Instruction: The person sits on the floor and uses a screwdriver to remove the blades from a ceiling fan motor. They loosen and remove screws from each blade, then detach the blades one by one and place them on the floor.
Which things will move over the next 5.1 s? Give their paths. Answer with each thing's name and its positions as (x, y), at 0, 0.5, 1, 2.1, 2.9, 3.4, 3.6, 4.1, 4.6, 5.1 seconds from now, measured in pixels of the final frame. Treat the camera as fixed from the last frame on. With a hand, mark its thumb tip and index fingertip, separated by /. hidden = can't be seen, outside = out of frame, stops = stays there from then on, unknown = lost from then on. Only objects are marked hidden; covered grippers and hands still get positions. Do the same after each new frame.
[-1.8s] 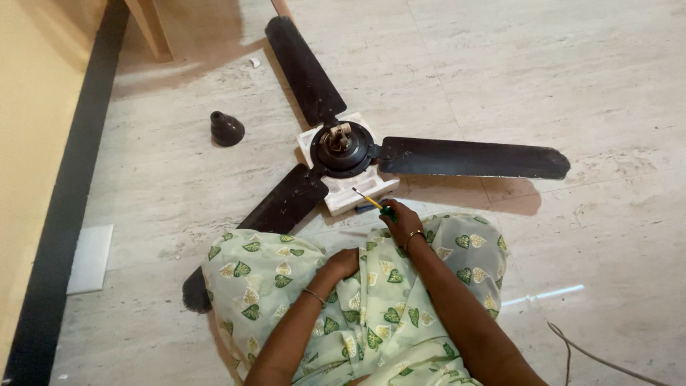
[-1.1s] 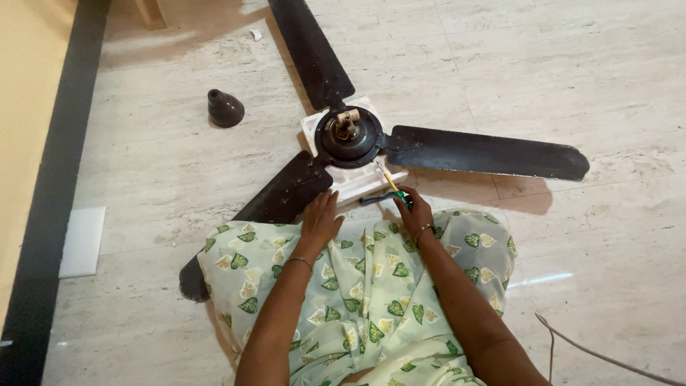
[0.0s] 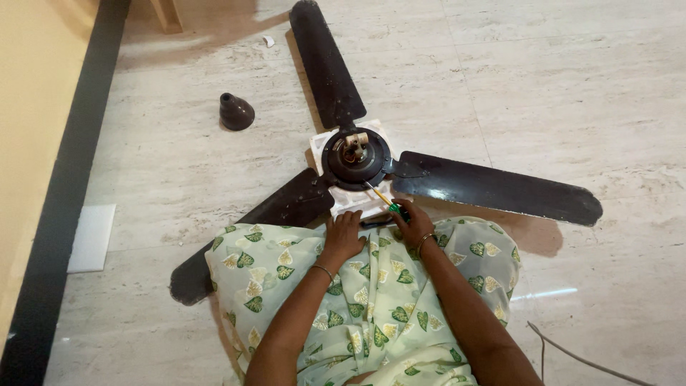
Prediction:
green-handled screwdriver: (389, 204) (375, 221) (375, 217) (386, 210) (410, 216) stops
left hand: (363, 239)/(359, 213) (320, 223)/(310, 200) (324, 224)/(307, 190) (330, 226)/(319, 191) (394, 314)/(367, 321) (360, 293)/(363, 289) (357, 282)/(349, 259) (364, 282)/(331, 277) (369, 273)/(343, 270) (354, 267)/(343, 265)
right hand: (392, 213)/(396, 202) (382, 231)/(381, 218) (383, 228)/(382, 215) (398, 208)/(402, 204) (409, 221)/(405, 214) (382, 230)/(380, 220) (369, 238)/(370, 232) (327, 251)/(337, 248) (349, 264)/(365, 262) (432, 220)/(441, 225)

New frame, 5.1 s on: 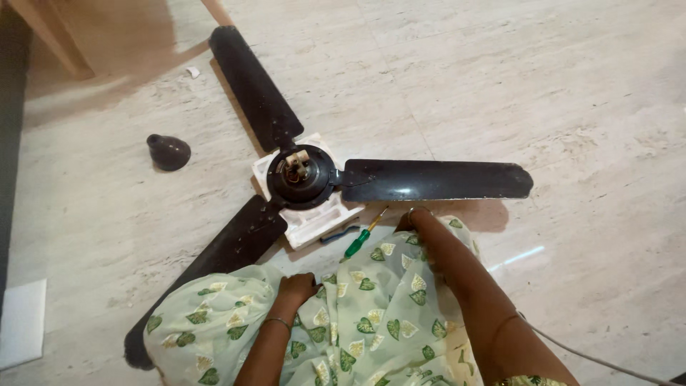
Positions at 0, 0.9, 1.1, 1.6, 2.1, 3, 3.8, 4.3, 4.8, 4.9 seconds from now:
green-handled screwdriver: (368, 231) (368, 231) (368, 231) (360, 227) (361, 234) (329, 249) (246, 171) (237, 124) (249, 167) (249, 167)
dark brown fan blade: (207, 269) (191, 272) (191, 271) (169, 246) (155, 277) (160, 273) stops
small dark screw: hidden hidden hidden (199, 132) (199, 132) (199, 132) (199, 132) (199, 132) (223, 179) (219, 173)
left hand: (321, 286)/(310, 286) (263, 273)/(239, 244) (241, 256)/(223, 224) (221, 221)/(219, 203) (214, 242)/(205, 234) (315, 259)/(305, 240) (246, 254)/(228, 235) (231, 252)/(211, 237) (229, 255)/(210, 240) (230, 259)/(213, 247)
right hand: (388, 222)/(399, 224) (423, 202)/(423, 204) (390, 222)/(392, 211) (358, 245)/(355, 222) (363, 244)/(362, 229) (344, 247)/(339, 242) (275, 188)/(276, 179) (253, 127)/(253, 129) (267, 162)/(265, 158) (270, 165)/(269, 160)

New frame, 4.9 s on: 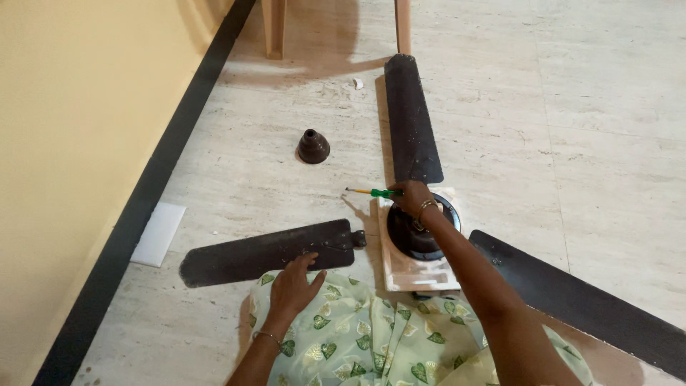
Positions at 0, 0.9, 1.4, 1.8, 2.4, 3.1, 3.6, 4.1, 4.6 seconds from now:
green-handled screwdriver: (372, 192) (397, 281) (430, 271) (417, 288) (416, 289) (415, 284) stops
small dark screw: (346, 190) (359, 259) hidden hidden hidden hidden hidden hidden hidden
left hand: (323, 273)/(313, 253) (365, 251)/(361, 244) (382, 354)/(391, 341) (388, 350)/(392, 339) (385, 305)/(385, 296) (393, 351)/(384, 347) (372, 314)/(376, 308) (347, 298)/(348, 290) (356, 308)/(352, 301)
right hand: (390, 196)/(390, 190) (430, 301)/(425, 290) (459, 302)/(456, 292) (447, 307)/(444, 295) (408, 309)/(406, 296) (382, 326)/(383, 322) (367, 320)/(370, 307) (366, 300)/(371, 296) (409, 312)/(421, 309)

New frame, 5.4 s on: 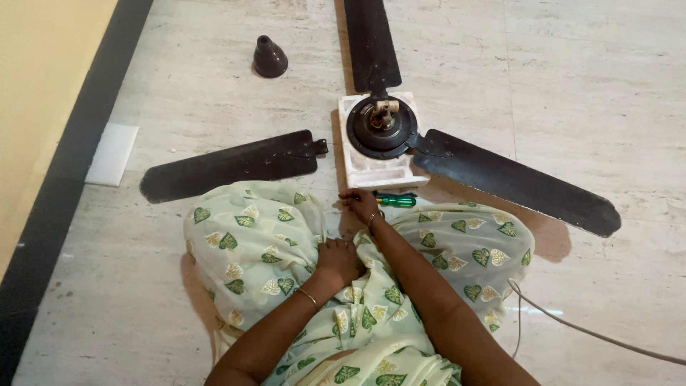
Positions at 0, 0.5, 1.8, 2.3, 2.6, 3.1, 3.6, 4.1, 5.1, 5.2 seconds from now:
dark brown fan blade: (230, 166) (230, 166) (227, 155) (229, 158) (227, 182) (258, 182) (262, 181) (266, 176) stops
left hand: (362, 269)/(345, 246) (354, 267)/(340, 245) (285, 184)/(273, 137) (285, 184)/(275, 133) (287, 188)/(272, 142) (311, 204)/(296, 150) (314, 208)/(304, 152) (314, 210)/(310, 153) stops
right hand: (341, 199)/(335, 195) (324, 218)/(319, 209) (374, 197)/(377, 193) (378, 196)/(379, 193) (375, 197)/(376, 195) (362, 187)/(364, 179) (361, 172)/(365, 169) (363, 175)/(368, 173) (391, 178)/(387, 179) (400, 185)/(394, 180)

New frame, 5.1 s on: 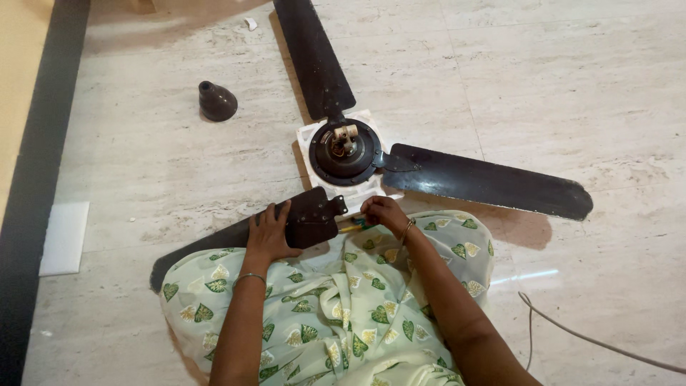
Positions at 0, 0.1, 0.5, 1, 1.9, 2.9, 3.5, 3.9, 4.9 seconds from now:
green-handled screwdriver: (361, 225) (361, 225) (361, 225) (361, 225) (364, 228) (406, 169) (386, 153) (384, 155) (379, 150)
dark brown fan blade: (245, 236) (246, 236) (223, 240) (229, 242) (222, 236) stops
left hand: (300, 255)/(286, 200) (299, 254)/(283, 199) (282, 239)/(255, 193) (283, 236)/(252, 198) (339, 229)/(339, 208) (333, 226)/(337, 221) (337, 229)/(338, 221) stops
right hand: (369, 206)/(366, 208) (379, 211)/(373, 207) (482, 203)/(479, 198) (507, 247)/(507, 245) (377, 225)/(374, 218) (415, 166)/(424, 155) (392, 151)/(400, 140) (386, 156)/(392, 144) (380, 147)/(388, 135)

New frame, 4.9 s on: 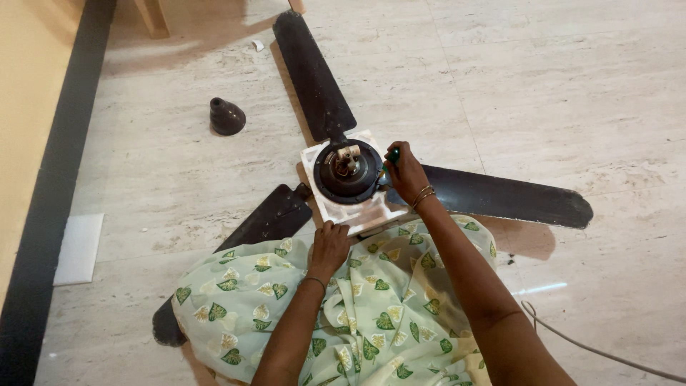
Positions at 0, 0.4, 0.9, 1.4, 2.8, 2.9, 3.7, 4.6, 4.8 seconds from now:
right hand: (386, 161)/(393, 149) (384, 162)/(392, 151) (377, 154)/(394, 149) (376, 160)/(385, 154) (372, 168)/(374, 155) (372, 168)/(374, 156) (384, 148)/(381, 168) (377, 162)/(373, 153) (374, 163)/(379, 151)

